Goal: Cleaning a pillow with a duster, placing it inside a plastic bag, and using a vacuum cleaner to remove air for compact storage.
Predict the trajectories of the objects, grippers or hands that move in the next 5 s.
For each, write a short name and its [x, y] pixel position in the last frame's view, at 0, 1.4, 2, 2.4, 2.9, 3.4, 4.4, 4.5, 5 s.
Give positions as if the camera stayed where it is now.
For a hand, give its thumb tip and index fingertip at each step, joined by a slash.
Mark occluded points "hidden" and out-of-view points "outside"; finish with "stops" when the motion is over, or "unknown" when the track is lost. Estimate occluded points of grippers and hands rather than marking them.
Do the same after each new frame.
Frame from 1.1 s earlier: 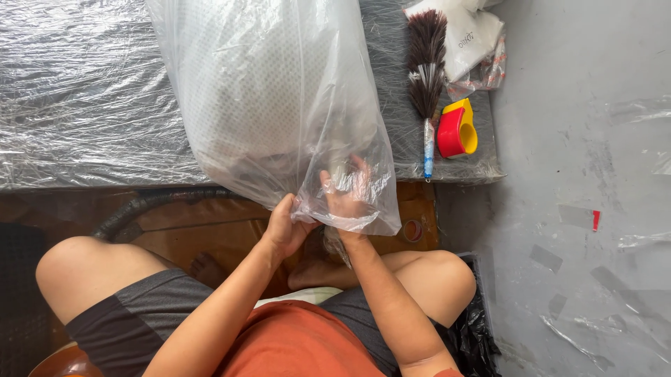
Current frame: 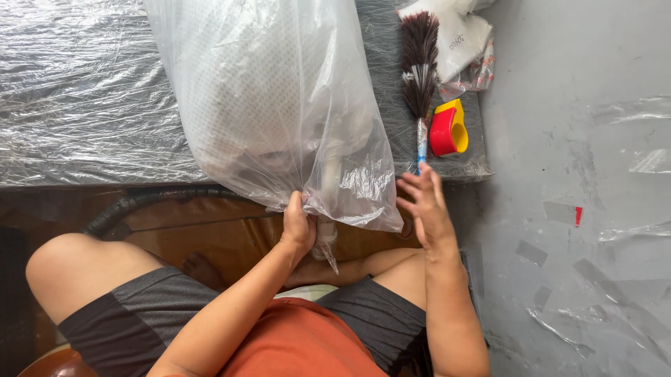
clear plastic bag with white pillow: [279, 99] [267, 97] [272, 87] [271, 86] [274, 72] [268, 68] [268, 70] [269, 70] [257, 72]
black vacuum hose with nozzle: [325, 232] [323, 235] [322, 236] [321, 240] [316, 245] [309, 249] [302, 247] [303, 247] [296, 256]
left hand: [309, 193]/[314, 197] [312, 211]/[303, 223] [308, 217]/[298, 222] [276, 226]/[248, 205] [291, 214]/[272, 185] [288, 228]/[264, 195] [271, 204]/[263, 186] [274, 208]/[261, 187] [217, 166]/[177, 148]
right hand: [430, 171]/[419, 166] [301, 193]/[304, 177] [286, 200]/[300, 176] [290, 198]/[301, 176] [291, 189]/[299, 175] [269, 190]/[287, 172] [272, 195]/[287, 179] [270, 195]/[281, 181] [266, 199]/[273, 199]

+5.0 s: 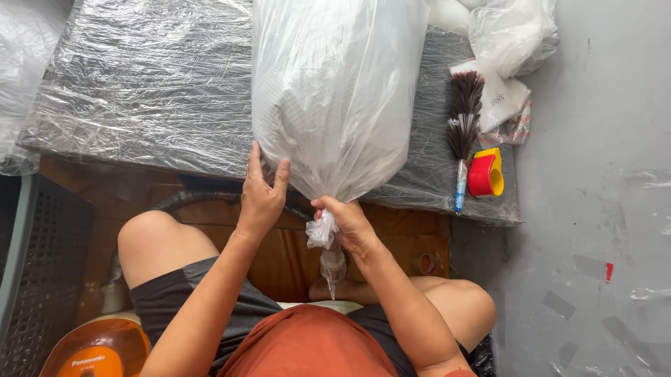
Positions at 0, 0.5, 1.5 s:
clear plastic bag with white pillow: [335, 94] [329, 95] [319, 92]
black vacuum hose with nozzle: [332, 260] [323, 259] [311, 256]
left hand: [285, 165]/[251, 144] [208, 208]/[212, 198] outside
right hand: [316, 203]/[320, 204] [315, 204]/[322, 209] [306, 191]/[306, 191]

